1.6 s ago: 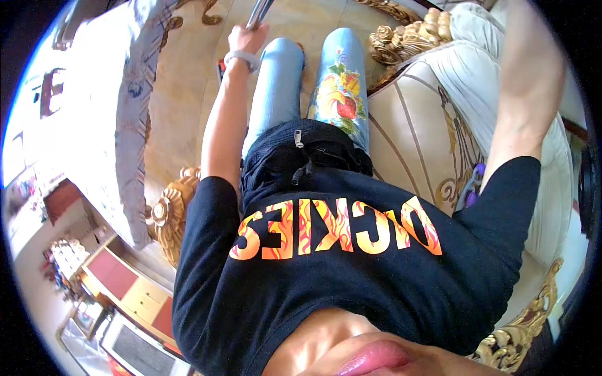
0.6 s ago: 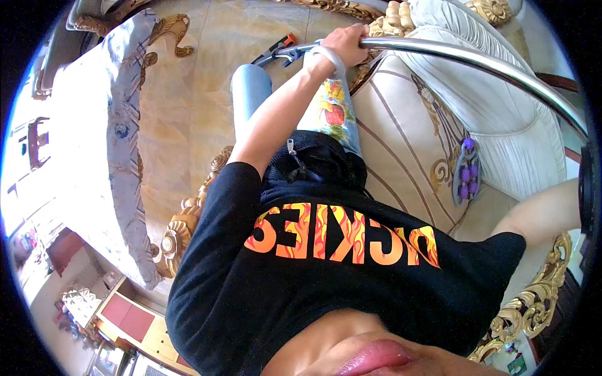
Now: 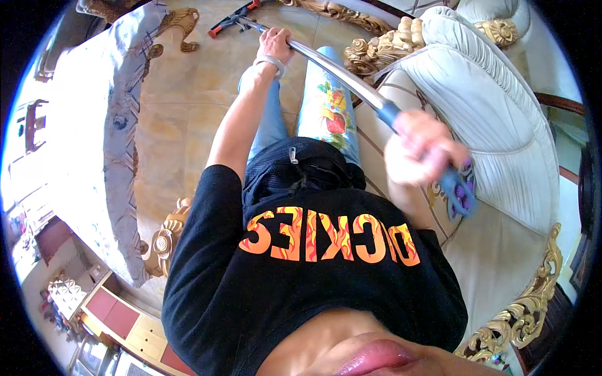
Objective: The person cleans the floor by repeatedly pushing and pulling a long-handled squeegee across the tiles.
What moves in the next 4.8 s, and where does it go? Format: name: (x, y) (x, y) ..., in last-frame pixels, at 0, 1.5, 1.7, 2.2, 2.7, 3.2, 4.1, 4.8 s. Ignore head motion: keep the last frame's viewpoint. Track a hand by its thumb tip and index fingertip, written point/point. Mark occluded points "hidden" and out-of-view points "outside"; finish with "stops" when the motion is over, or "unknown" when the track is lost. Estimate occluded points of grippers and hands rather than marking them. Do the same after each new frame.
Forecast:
long-handled squeegee mop: (315, 56) (289, 51) (297, 51) (330, 57) (296, 28) (247, 94) (218, 79) (282, 84)
left hand: (290, 45)/(289, 34) (282, 56)/(281, 40) (289, 51)/(288, 40) (385, 82)/(376, 76) (291, 38)/(285, 39) (229, 102)/(224, 102) (209, 79)/(206, 76) (349, 84)/(337, 76)
right hand: (444, 154)/(434, 151) (317, 82)/(317, 77) (326, 82)/(326, 78) (565, 206)/(556, 198) (472, 11)/(466, 11) (327, 91)/(325, 89) (286, 64)/(297, 67) unknown

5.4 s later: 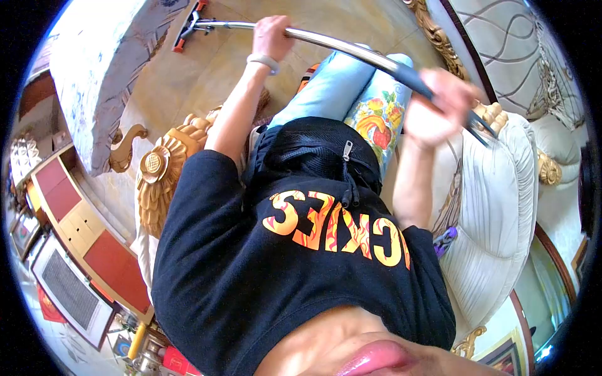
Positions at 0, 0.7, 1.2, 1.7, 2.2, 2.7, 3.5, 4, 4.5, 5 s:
long-handled squeegee mop: (315, 39) (377, 77) (302, 49) (326, 64) (413, 106) (280, 13) (402, 119) (271, 14) (311, 33) (312, 45)
left hand: (291, 32)/(290, 27) (440, 113)/(432, 103) (285, 50)/(279, 48) (305, 66)/(302, 65) (388, 101)/(401, 94) (274, 20)/(277, 6) (374, 103)/(375, 96) (256, 5)/outside (292, 5)/outside (295, 6)/outside

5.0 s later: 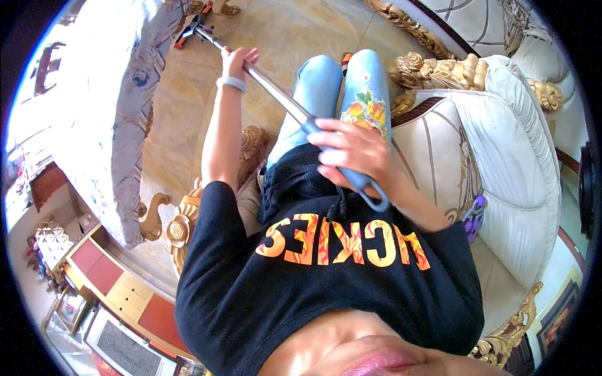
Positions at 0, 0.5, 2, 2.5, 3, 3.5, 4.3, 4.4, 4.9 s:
long-handled squeegee mop: (268, 86) (248, 61) (370, 16) (389, 118) (468, 168) (502, 156) (486, 167) (478, 150) (396, 73)
left hand: (246, 50)/(232, 46) (247, 50)/(241, 41) (292, 32)/(288, 46) (301, 72)/(301, 77) (419, 97)/(413, 101) (466, 92)/(453, 96) (453, 101)/(439, 114) (433, 79)/(421, 89) (363, 47)/(367, 39)
right hand: (324, 166)/(331, 159) (264, 110)/(264, 87) unknown

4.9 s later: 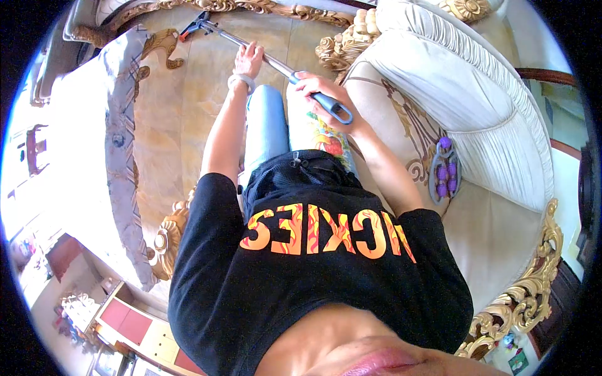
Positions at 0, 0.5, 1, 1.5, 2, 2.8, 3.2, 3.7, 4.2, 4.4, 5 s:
long-handled squeegee mop: (275, 63) (362, 92) (361, 87) (343, 87) (334, 91) (406, 133) (279, 71) (351, 83) (384, 89) (332, 76) (229, 126)
left hand: (260, 55)/(263, 48) (358, 76)/(352, 76) (409, 122)/(392, 130) (326, 62)/(322, 65) (317, 68)/(317, 63) (408, 114)/(390, 120) (261, 58)/(260, 59) (349, 69)/(337, 74) (401, 109)/(369, 90) (349, 90)/(321, 76) (209, 129)/(203, 125)
right hand: (309, 101)/(307, 95) (456, 181)/(456, 179) (492, 305)/(488, 292) (397, 161)/(400, 157) (387, 160)/(390, 154) (505, 274)/(519, 265) (329, 117)/(330, 112) (485, 172)/(479, 162) (570, 205)/(568, 197) (537, 134)/(538, 129) (278, 141)/(277, 136)

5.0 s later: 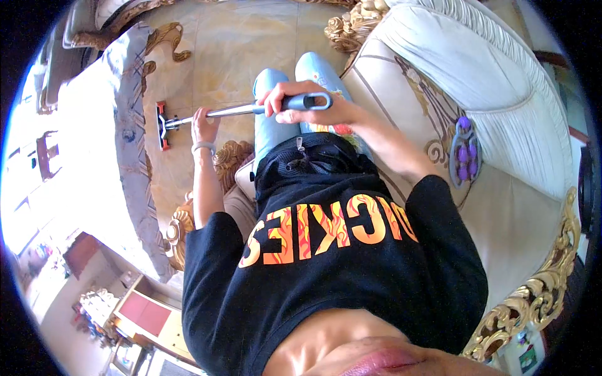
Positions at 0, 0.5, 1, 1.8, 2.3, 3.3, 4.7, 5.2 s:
long-handled squeegee mop: (235, 110) (339, 54) (364, 70) (388, 34) (392, 48) (393, 19) (299, 44) (277, 36)
left hand: (218, 116)/(210, 112) (283, 85)/(275, 88) (291, 91)/(284, 93) (371, 43)/(368, 39) (375, 56)/(370, 52) (392, 33)/(383, 29) (299, 57)/(297, 54) (275, 38)/(273, 36)

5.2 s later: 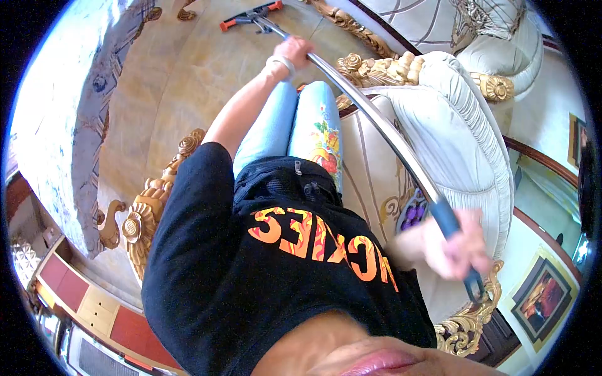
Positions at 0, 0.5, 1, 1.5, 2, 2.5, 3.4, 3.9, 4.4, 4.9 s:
long-handled squeegee mop: (339, 79) (293, 68) (323, 78) (312, 73) (366, 120) (333, 111) (355, 131) (346, 126) (258, 121) (344, 129)
left hand: (307, 57)/(307, 53) (280, 50)/(282, 44) (352, 129)/(358, 123) (296, 60)/(297, 56) (404, 165)/(402, 155) (308, 101)/(310, 95) (405, 162)/(396, 152) (322, 111)/(329, 101) (235, 108)/(233, 107) (400, 154)/(391, 146)
right hand: (466, 268)/(467, 261) (315, 131)/(317, 127) (429, 245)/(434, 240) (353, 140)/(352, 139) (506, 274)/(507, 269) (440, 181)/(445, 181) (526, 241)/(520, 238) (513, 222)/(508, 214) (322, 158)/(327, 159) (531, 220)/(525, 218)

